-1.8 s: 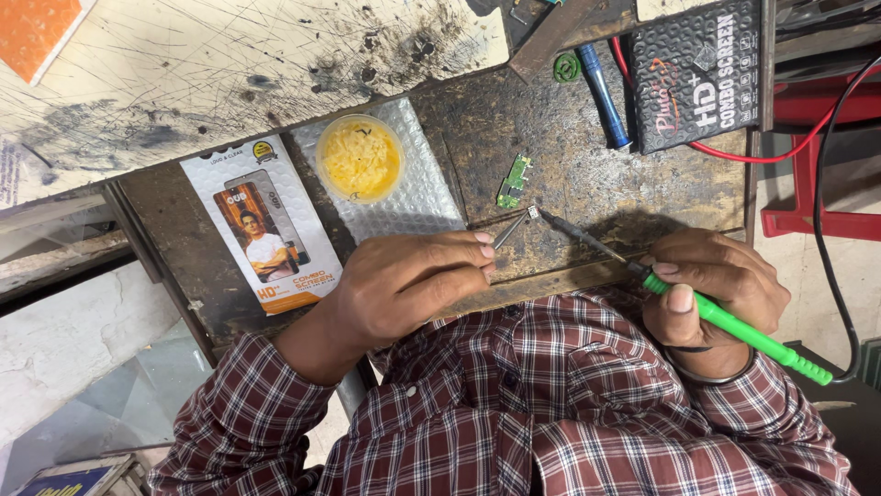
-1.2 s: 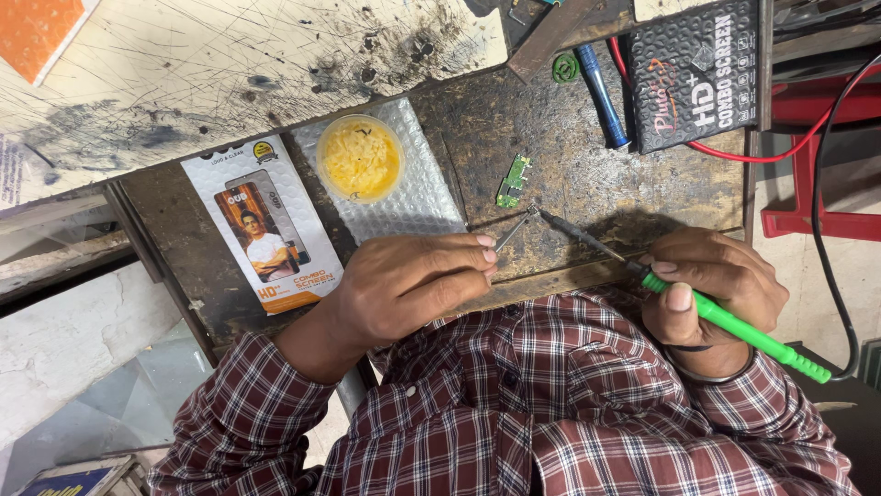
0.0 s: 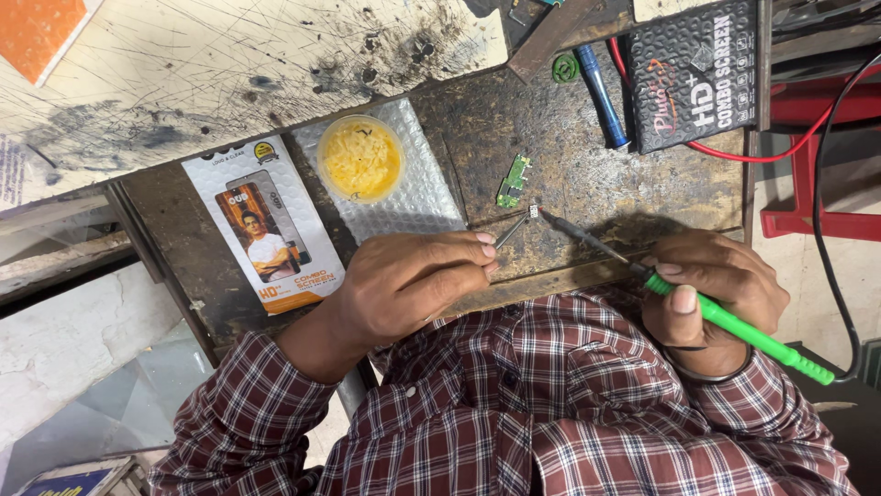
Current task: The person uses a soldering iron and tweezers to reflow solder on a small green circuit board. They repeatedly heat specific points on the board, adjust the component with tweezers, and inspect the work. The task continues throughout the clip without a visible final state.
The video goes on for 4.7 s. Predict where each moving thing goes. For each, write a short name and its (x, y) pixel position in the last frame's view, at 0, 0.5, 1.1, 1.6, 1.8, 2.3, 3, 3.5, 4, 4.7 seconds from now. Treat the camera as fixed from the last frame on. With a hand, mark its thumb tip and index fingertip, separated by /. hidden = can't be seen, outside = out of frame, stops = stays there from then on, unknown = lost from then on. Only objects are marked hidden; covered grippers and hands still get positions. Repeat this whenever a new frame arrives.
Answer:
green-handled soldering iron: (663, 285) (667, 282) (664, 287) (661, 281) (661, 283) (656, 276) (655, 274) (655, 271) stops
right hand: (682, 279)/(688, 268) (686, 277)/(692, 262) (684, 285)/(691, 267) (679, 275)/(687, 261) (680, 275)/(684, 263) (668, 273)/(681, 256) (673, 270)/(679, 253) (671, 265)/(675, 246) stops

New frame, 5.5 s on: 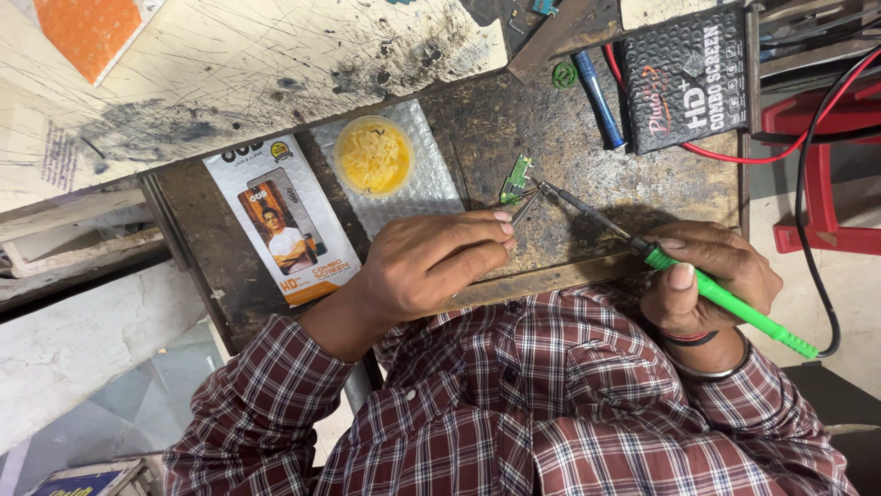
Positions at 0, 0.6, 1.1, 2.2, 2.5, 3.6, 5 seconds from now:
green-handled soldering iron: (662, 262) (680, 263) (675, 263) (683, 274) (678, 286) stops
metal tweezers: (516, 219) (465, 249) (458, 216) (452, 233) (453, 235) (458, 246) (466, 283)
tiny silver connector: (542, 187) (536, 208) (530, 225) (526, 235) stops
left hand: (501, 259)/(502, 252) (495, 253)/(478, 249) (477, 218)/(457, 185) (473, 237)/(454, 205) (471, 240)/(454, 210) (482, 253)/(470, 234) (494, 274)/(496, 268)
right hand: (675, 259)/(683, 240) (697, 270)/(699, 242) (693, 269)/(697, 244) (705, 284)/(702, 257) (700, 280)/(695, 269) (693, 282)/(690, 266) (694, 285)/(699, 269)

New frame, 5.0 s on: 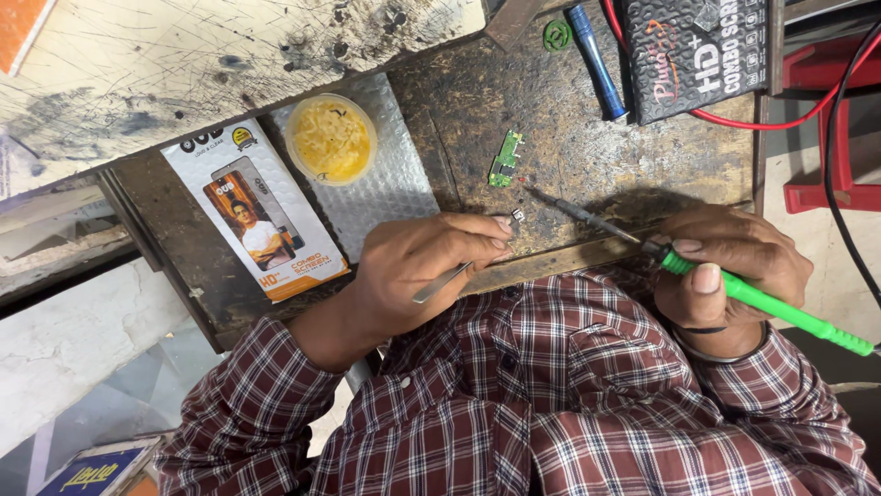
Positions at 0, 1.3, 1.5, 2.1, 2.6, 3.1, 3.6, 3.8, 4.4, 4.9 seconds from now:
green-handled soldering iron: (681, 265) (660, 269) stops
right hand: (701, 264)/(707, 245) (668, 255)/(663, 245) (666, 254)/(662, 245) (666, 252)/(659, 243) (667, 250)/(661, 243) stops

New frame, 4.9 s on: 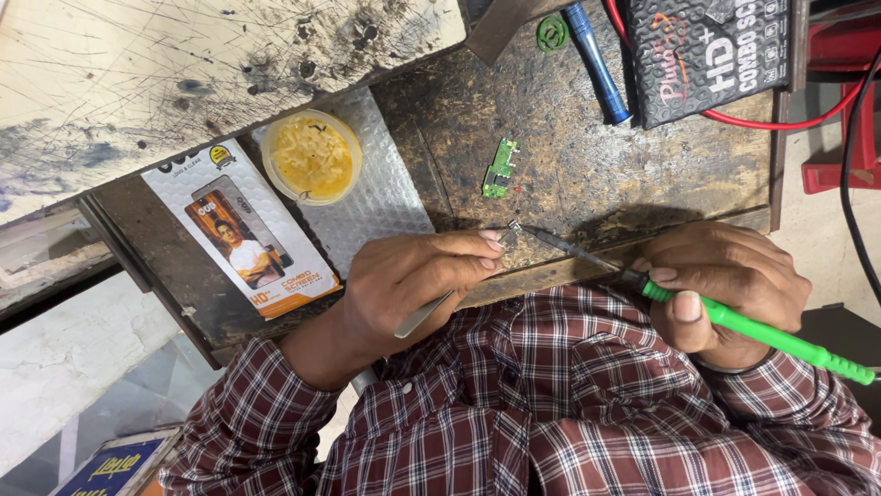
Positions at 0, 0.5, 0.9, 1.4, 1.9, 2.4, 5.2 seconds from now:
metal tweezers: (446, 295) (446, 297) (447, 296) (446, 298) (445, 298) (446, 296) (437, 265)
left hand: (491, 269)/(481, 270) (491, 269)/(480, 269) (492, 272)/(482, 270) (492, 270)/(482, 270) (492, 269)/(482, 270) (491, 269)/(481, 270) (479, 244)/(465, 247)

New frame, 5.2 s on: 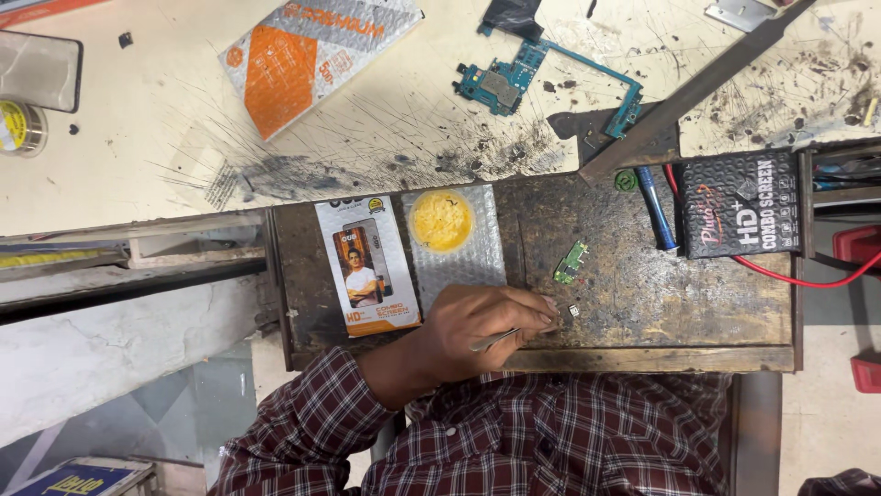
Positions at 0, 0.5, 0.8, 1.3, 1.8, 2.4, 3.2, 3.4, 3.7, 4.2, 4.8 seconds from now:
green-handled soldering iron: hidden hidden hidden (851, 366) (834, 346) outside (873, 370) (872, 372) (877, 373) (877, 374) (871, 376)
metal tweezers: (505, 335) (505, 331) (501, 326) (500, 289) (555, 254) (580, 267) (581, 319) (574, 320) (573, 325) (559, 321) (554, 300)
small green circuit board: (571, 262) (571, 262) (571, 262) (571, 262) (561, 260) (584, 276) stops
tiny silver connector: (573, 310) (573, 310) (573, 310) (573, 310) (573, 310) (573, 310) (573, 310) (573, 310) (574, 329) hidden hidden
left hand: (543, 327)/(533, 326) (542, 324)/(532, 324) (543, 325)/(533, 321) (519, 291)/(526, 286) (569, 279)/(555, 236) (576, 305)/(566, 249) (581, 354)/(568, 303) (572, 351)/(564, 306) (566, 349)/(558, 316) (567, 343)/(559, 319) (543, 299)/(568, 285)

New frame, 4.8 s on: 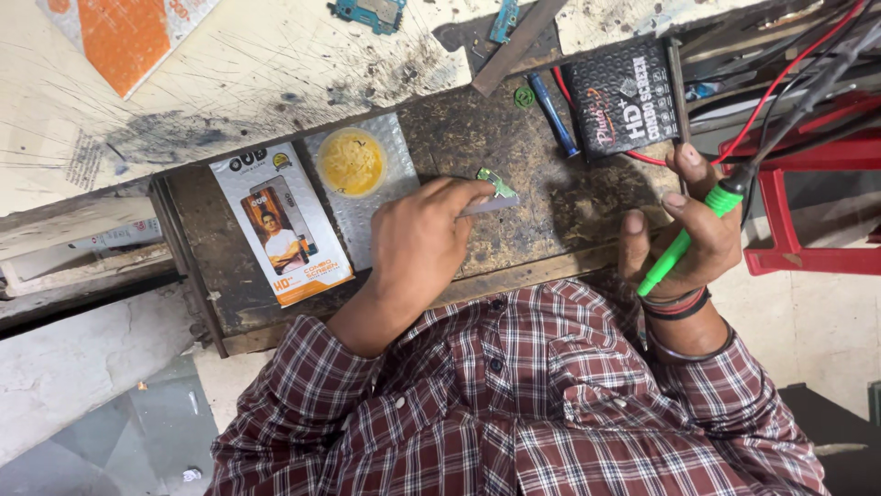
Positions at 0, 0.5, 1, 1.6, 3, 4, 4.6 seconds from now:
green-handled soldering iron: (721, 200) (723, 201) (725, 202) (726, 199) (727, 200) (715, 203) (702, 198)
metal tweezers: (478, 207) (481, 198) (488, 197) (492, 195) (437, 189) hidden hidden
small green circuit board: (496, 183) (496, 183) (496, 183) (496, 183) (496, 183) (509, 194) (519, 203)
left hand: (468, 208)/(487, 190) (482, 203)/(497, 186) (484, 207)/(499, 186) (493, 207)/(499, 185) (415, 222)/(426, 183) (513, 210)/(517, 156) (531, 220)/(537, 190)
right hand: (634, 210)/(677, 196) (634, 210)/(678, 192) (634, 209)/(680, 195) (634, 209)/(680, 193) (635, 208)/(683, 194) (629, 209)/(672, 198) (610, 222)/(656, 205)

